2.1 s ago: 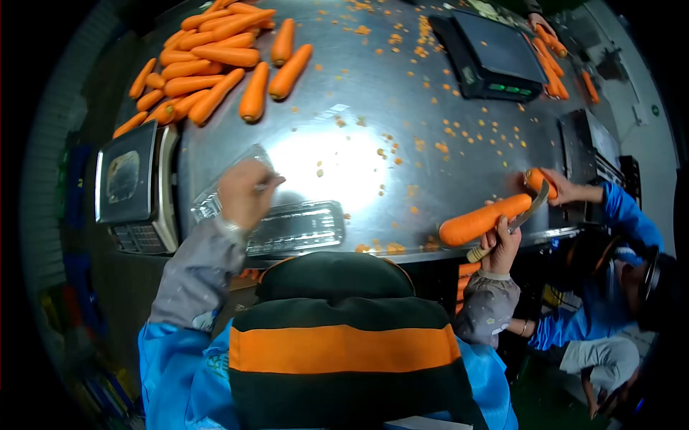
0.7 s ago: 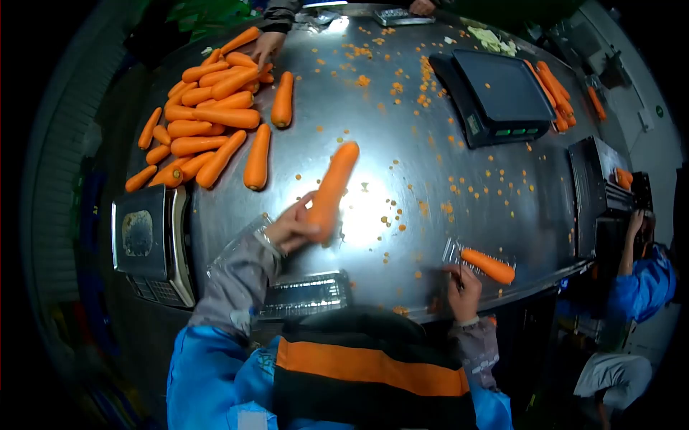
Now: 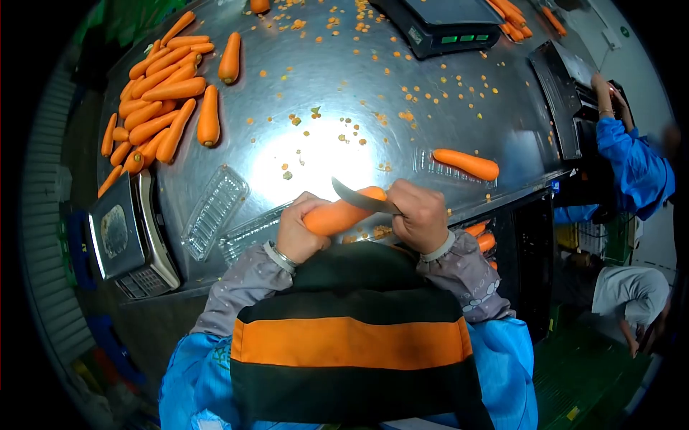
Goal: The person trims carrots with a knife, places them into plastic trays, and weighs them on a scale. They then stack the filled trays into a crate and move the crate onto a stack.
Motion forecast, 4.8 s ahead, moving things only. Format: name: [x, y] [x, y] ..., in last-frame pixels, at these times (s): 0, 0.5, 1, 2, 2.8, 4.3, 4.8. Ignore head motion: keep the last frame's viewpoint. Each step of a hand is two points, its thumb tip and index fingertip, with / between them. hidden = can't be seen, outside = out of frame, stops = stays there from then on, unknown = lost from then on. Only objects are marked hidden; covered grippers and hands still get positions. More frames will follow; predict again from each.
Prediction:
curved knife: [368, 201] [436, 188] [501, 171] [416, 141] [388, 166] [302, 192] [370, 161]
carrot: [466, 163] [466, 163] [474, 161] [539, 105] hidden hidden hidden
carrot: [342, 212] [366, 212] [464, 174] [529, 108] hidden hidden hidden
carrot: [209, 116] [209, 116] [209, 116] [209, 116] [209, 116] [293, 197] [294, 176]
clear plastic tray: [456, 170] [456, 170] [463, 172] [531, 107] hidden hidden hidden
thin stack of clear plastic trays: [214, 212] [214, 212] [214, 212] [216, 204] [266, 175] stops
clear plastic tray: hidden hidden hidden hidden [332, 163] [436, 166] [436, 166]
left hand: [327, 241]/[334, 213] [335, 228]/[343, 206] [438, 177]/[452, 155] [241, 200]/[235, 194] [335, 187]/[334, 187] [284, 208]/[277, 194] [308, 207]/[297, 181]
right hand: [401, 201]/[392, 203] [408, 209]/[405, 187] [485, 184]/[491, 173] [426, 159]/[426, 148] [372, 176]/[367, 173] [329, 187]/[316, 189] [343, 196]/[339, 160]

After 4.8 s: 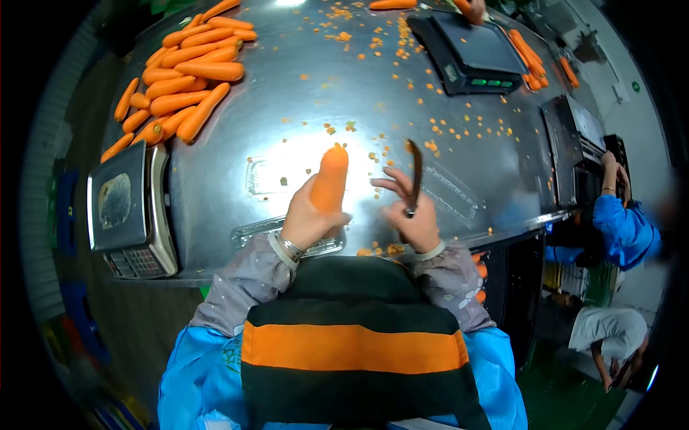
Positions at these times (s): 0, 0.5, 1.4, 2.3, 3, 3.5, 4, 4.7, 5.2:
curved knife: [415, 183] [442, 199] [403, 191] [380, 217] [516, 190] [484, 207] [515, 169] [428, 162] [427, 187]
carrot: [331, 183] [418, 229] [461, 200] [461, 200] [461, 200] [455, 208] [519, 174] [524, 170] [524, 170]
carrot: [203, 112] [203, 112] [211, 109] [352, 221] [462, 171] [444, 187] [509, 154] [517, 149] [517, 149]
thin stack of clear plastic trays: [293, 177] [293, 177] [293, 177] [293, 177] [293, 177] [293, 177] [302, 174] [316, 150] [320, 175]
clear plastic tray: [450, 191] [450, 191] [450, 191] [450, 191] [450, 191] [447, 201] [512, 166] stops
left hand: [349, 215]/[340, 189] [422, 247]/[427, 221] [211, 133]/[198, 114] [340, 233]/[348, 214] [366, 183]/[375, 142] [414, 200]/[398, 171] [354, 185]/[356, 161] [303, 175]/[292, 173] [370, 203]/[373, 187]
right hand: [385, 210]/[386, 177] [422, 230]/[423, 199] [382, 216]/[377, 210] [410, 224]/[403, 221] [492, 191]/[493, 181] [466, 211]/[477, 188] [502, 179]/[509, 166] [410, 191]/[407, 187] [423, 173]/[424, 164]

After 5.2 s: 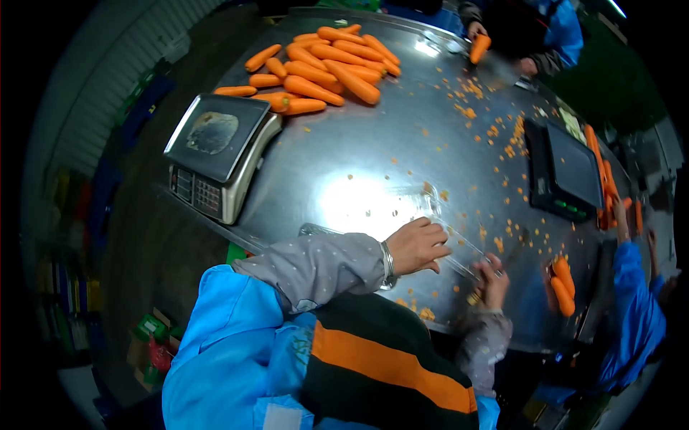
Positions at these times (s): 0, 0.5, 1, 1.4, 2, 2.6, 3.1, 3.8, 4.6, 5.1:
curved knife: [481, 274] [517, 342] [494, 341] [488, 322] [463, 243] [436, 245] [412, 270] [454, 268] [527, 308] [460, 279]
carrot: [301, 105] [303, 106] [305, 115] [359, 172] [385, 238] [389, 274] [396, 257] [416, 254] [510, 295] [519, 295]
carrot: [313, 90] [314, 92] [332, 113] [384, 163] [385, 164] [385, 164] [385, 164] [385, 164] [390, 167] [425, 248]
clear plastic tray: [459, 249] [498, 287] [498, 287] [498, 287] [498, 287] [498, 287] [498, 287] [498, 287] [506, 295] [514, 292]
left hand: [436, 264]/[446, 253] [316, 112]/[313, 93] [334, 125]/[341, 115] [373, 180]/[393, 156] [386, 253]/[402, 239] [392, 288]/[394, 275] [397, 266]/[397, 256] [413, 251]/[421, 234] [372, 163]/[393, 142] [412, 251]/[422, 240]
right hand: [484, 262]/[487, 254] [512, 336]/[519, 336] [485, 335]/[495, 334] [483, 323]/[490, 321] [431, 266]/[435, 252] [408, 270]/[402, 263] [436, 280]/[426, 270] [425, 288]/[437, 257] [508, 316]/[523, 306] [470, 293]/[466, 286]

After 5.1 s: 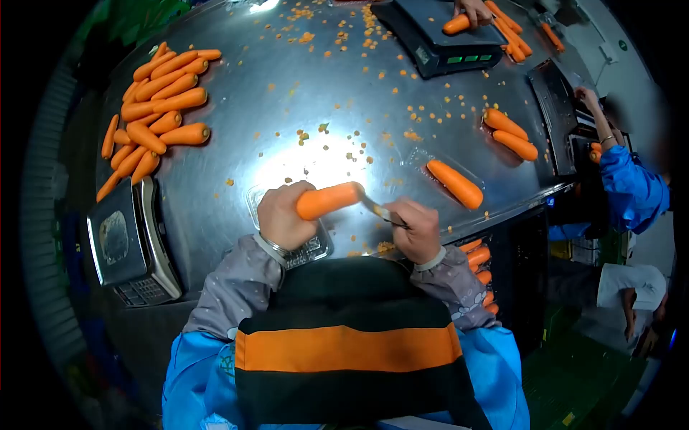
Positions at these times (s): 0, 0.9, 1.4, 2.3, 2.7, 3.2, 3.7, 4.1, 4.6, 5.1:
curved knife: [377, 209] [487, 196] [497, 185] [483, 196] [481, 191] [467, 196] [485, 179] [519, 180] [464, 179] [421, 193]
carrot: [455, 184] [455, 183] [458, 189] [451, 196] [450, 196] [447, 199] [469, 190] [499, 181] [522, 177] [522, 177]
carrot: [326, 200] [414, 197] [453, 167] [445, 174] [442, 174] [443, 178] [460, 171] [486, 165] [512, 159] [512, 159]
thin stack of clear plastic trays: [269, 204] [269, 204] [269, 204] [269, 204] [269, 204] [269, 204] [269, 204] [269, 204] [293, 197] [282, 213]
clear plastic tray: [448, 185] [451, 186] [456, 181] [447, 187] [444, 187] [443, 191] [461, 182] [489, 175] [515, 169] [515, 169]
left hand: [312, 213]/[314, 197] [396, 206]/[405, 185] [439, 187]/[457, 157] [418, 165]/[426, 152] [408, 169]/[428, 152] [408, 187]/[437, 160] [441, 173]/[452, 156] [413, 183]/[419, 162] [298, 233]/[285, 214] [297, 222]/[290, 219]
right hand: [399, 215]/[388, 211] [470, 206]/[482, 184] [479, 204]/[484, 181] [465, 210]/[477, 183] [466, 212]/[476, 185] [464, 217]/[472, 197] [484, 205]/[490, 186] [515, 192]/[521, 176] [451, 198]/[452, 190] [410, 221]/[408, 213]

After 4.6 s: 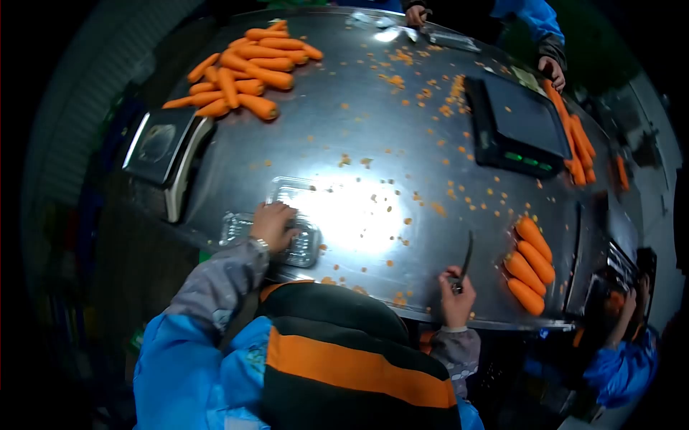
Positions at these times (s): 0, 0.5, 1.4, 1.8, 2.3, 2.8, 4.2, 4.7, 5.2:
curved knife: [464, 267] [416, 258] [436, 294] [433, 291] [432, 288] [432, 288] [448, 306] [385, 256] [362, 282]
carrot: hidden hidden hidden hidden hidden hidden [304, 144] [327, 264] [319, 251]
clear plastic tray: hidden [337, 208] [399, 258] [447, 264] stops
left hand: [295, 234]/[294, 212] [299, 223]/[295, 217] [275, 206]/[281, 192] [277, 202]/[280, 197] [279, 200]/[282, 197] [277, 202]/[280, 199] [292, 153]/[298, 139] [314, 272]/[324, 262] [309, 260]/[321, 249]
right hand: [443, 278]/[448, 271] [393, 278]/[395, 270] [414, 286]/[421, 283] [413, 284]/[417, 282] [410, 283]/[415, 281] [409, 284]/[414, 282] [431, 296]/[439, 286] [345, 269]/[351, 262] [368, 285]/[364, 274]

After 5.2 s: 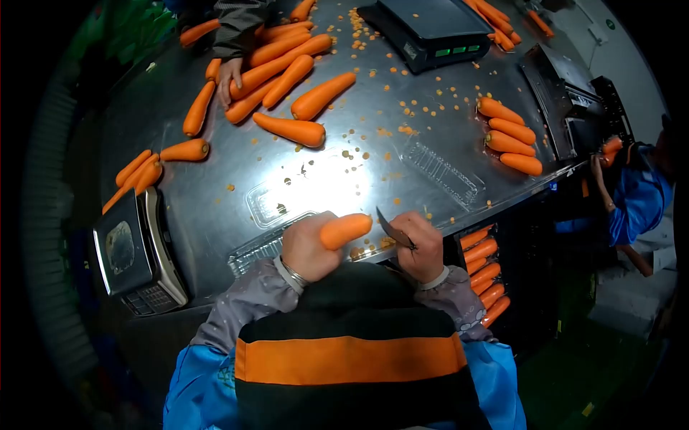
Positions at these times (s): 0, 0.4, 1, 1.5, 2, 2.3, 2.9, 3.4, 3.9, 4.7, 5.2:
curved knife: [395, 232] [371, 223] [397, 199] [396, 194] [364, 229] [403, 213] [483, 161] [470, 182] [432, 212] [369, 230] [458, 205]
carrot: [340, 231] [339, 237] [344, 226] [350, 238] [344, 235] [340, 234] [451, 156] [447, 166] stops
carrot: [291, 129] [291, 129] [291, 129] [291, 129] [291, 129] [291, 129] [291, 129] [292, 117] [301, 124] [330, 230] [365, 209]
left hand: [335, 246]/[339, 228] [334, 244]/[336, 233] [342, 238]/[335, 203] [346, 250]/[343, 233] [340, 246]/[338, 231] [341, 242]/[337, 234] [326, 144]/[310, 149] [275, 127]/[275, 125] [294, 109]/[296, 121] [355, 233]/[354, 229] [382, 226]/[388, 216]
right hand: [400, 231]/[393, 224] [388, 231]/[380, 229] [366, 232]/[369, 203] [367, 228]/[363, 219] [385, 234]/[373, 229] [398, 233]/[391, 220] [456, 179]/[465, 158] [446, 195]/[448, 189] [409, 231]/[408, 225] [399, 229]/[386, 226] [438, 215]/[442, 199]

